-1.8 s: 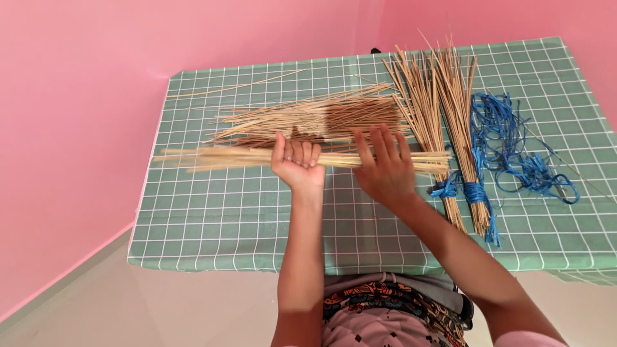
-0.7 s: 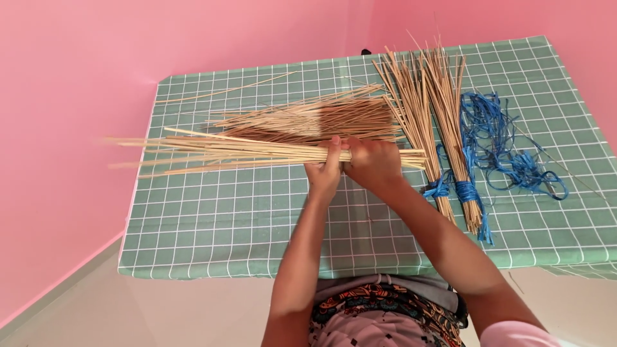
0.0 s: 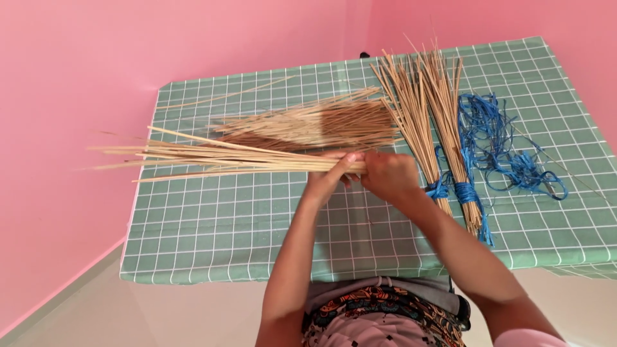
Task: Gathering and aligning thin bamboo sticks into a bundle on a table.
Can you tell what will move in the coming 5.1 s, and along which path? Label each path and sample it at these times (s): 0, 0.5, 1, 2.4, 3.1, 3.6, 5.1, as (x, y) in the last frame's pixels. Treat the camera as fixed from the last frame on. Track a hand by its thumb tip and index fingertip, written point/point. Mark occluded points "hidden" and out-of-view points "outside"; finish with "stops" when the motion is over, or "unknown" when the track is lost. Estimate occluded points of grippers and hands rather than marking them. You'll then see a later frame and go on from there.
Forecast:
bundle of thin bamboo sticks: (255, 161) (256, 161) (259, 169) (254, 177) stops
left hand: (349, 155)/(357, 155) (310, 149)/(320, 151) (311, 156)/(321, 147) (314, 158)/(325, 159) (319, 159)/(328, 160) (316, 158)/(325, 159) (316, 157)/(324, 149)
right hand: (363, 168)/(371, 165) (392, 167)/(390, 136) (389, 155)/(387, 154) (393, 166)/(401, 144) (372, 174)/(370, 143) (375, 144)/(371, 140) (408, 140)/(407, 137)

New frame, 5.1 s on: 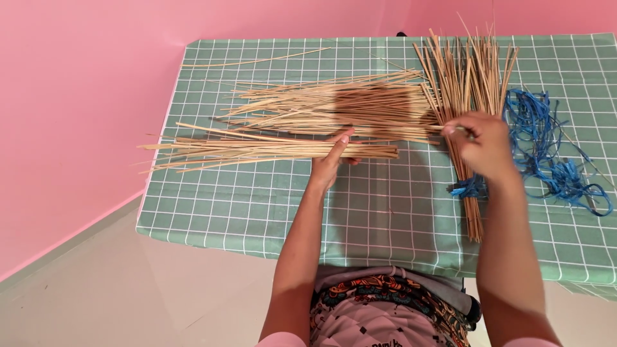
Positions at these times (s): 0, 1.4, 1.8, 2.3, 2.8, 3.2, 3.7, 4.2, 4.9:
right hand: (447, 131)/(446, 128) (413, 164)/(439, 128) (415, 163)/(454, 133) (415, 162)/(453, 131) (408, 158)/(412, 135) (402, 141)/(402, 132) (428, 125)/(423, 122) (392, 148)/(382, 141) (420, 143)/(421, 134)

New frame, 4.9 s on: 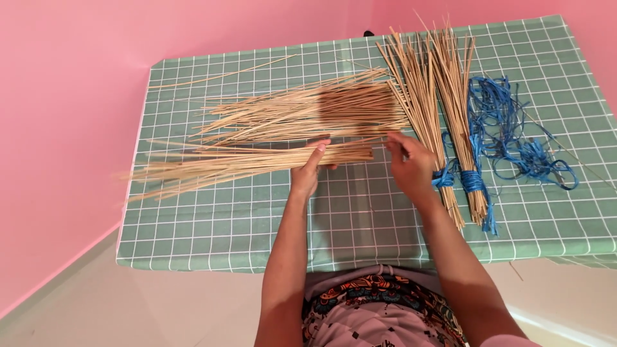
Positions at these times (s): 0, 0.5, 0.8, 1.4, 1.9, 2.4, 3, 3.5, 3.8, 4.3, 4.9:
few thin bamboo sticks: hidden hidden hidden (328, 131) (303, 145) hidden hidden hidden hidden hidden hidden
right hand: (391, 141)/(390, 132) (384, 137)/(384, 127) (390, 136)/(385, 134) (435, 117)/(427, 115) (401, 140)/(393, 139) (382, 142)/(383, 132) (397, 147)/(396, 131) (391, 159)/(382, 139) (389, 165)/(374, 142) (384, 157)/(378, 136) (386, 151)/(381, 146)

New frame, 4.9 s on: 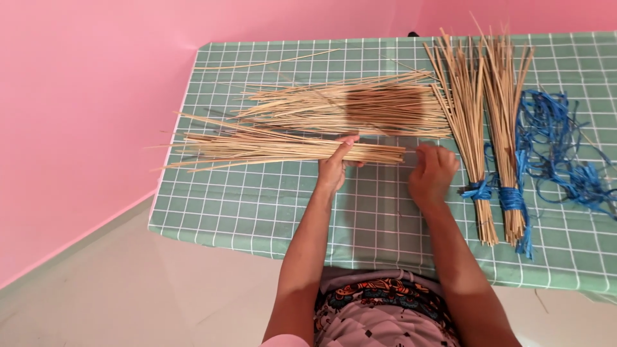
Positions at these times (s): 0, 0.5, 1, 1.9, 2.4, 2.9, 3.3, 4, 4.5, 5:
right hand: (420, 156)/(416, 150) (420, 162)/(406, 146) (424, 148)/(458, 130) (424, 150)/(420, 135) (412, 135)/(412, 132) (431, 129)/(425, 126) (431, 140)/(426, 136) (425, 154)/(446, 124) (423, 155)/(454, 125) (410, 157)/(412, 142)

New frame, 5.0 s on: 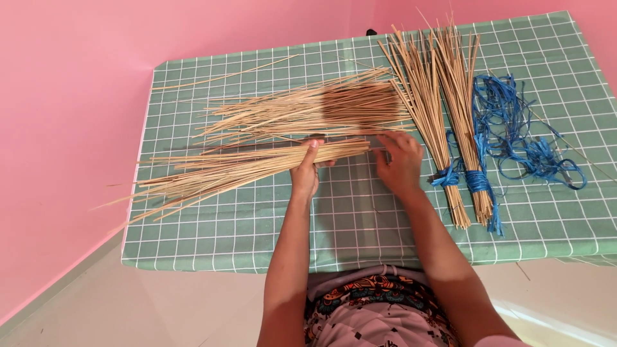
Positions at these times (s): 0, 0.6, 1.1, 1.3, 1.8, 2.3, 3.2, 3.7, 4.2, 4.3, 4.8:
left hand: (313, 143)/(321, 143) (315, 146)/(323, 144) (326, 147)/(330, 138) (327, 148)/(332, 142) (316, 144)/(323, 139) (316, 143)/(322, 138) (318, 142)/(324, 139) (319, 143)/(323, 134) (322, 144)/(323, 139) (321, 143)/(323, 138) (316, 140)/(322, 133)
right hand: (379, 152)/(378, 137) (390, 145)/(389, 147) (383, 149)/(377, 147) (376, 153)/(366, 147) (392, 146)/(413, 117) (376, 159)/(379, 128) (374, 136)/(373, 133) (400, 128)/(388, 125) (373, 146)/(354, 137) stops

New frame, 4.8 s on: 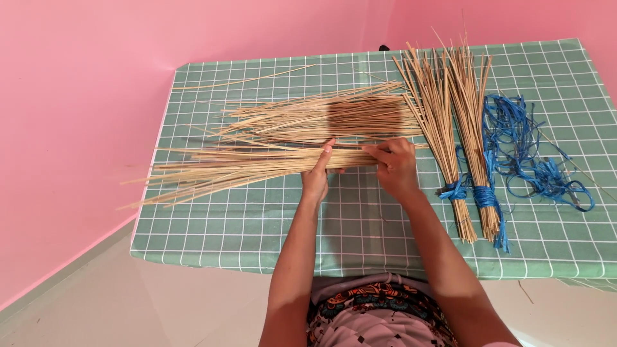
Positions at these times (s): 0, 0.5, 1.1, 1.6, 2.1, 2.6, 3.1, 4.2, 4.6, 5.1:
single thin bamboo stick: hidden hidden hidden (343, 152) (356, 125) (330, 146) hidden hidden hidden hidden
left hand: (328, 147)/(334, 140) (324, 147)/(330, 143) (321, 147)/(327, 150) (320, 147)/(326, 149) (329, 151)/(335, 146) (330, 151)/(336, 152) (316, 146)/(320, 145) (325, 148)/(328, 140) (323, 148)/(330, 146) (319, 148)/(325, 147)
right hand: (381, 155)/(363, 146) (405, 143)/(409, 124) (395, 156)/(388, 136) (383, 158)/(382, 153) (399, 153)/(390, 142) (374, 160)/(370, 151) (392, 153)/(414, 131) (379, 159)/(384, 138) (375, 160)/(380, 138) (387, 158)/(381, 149)

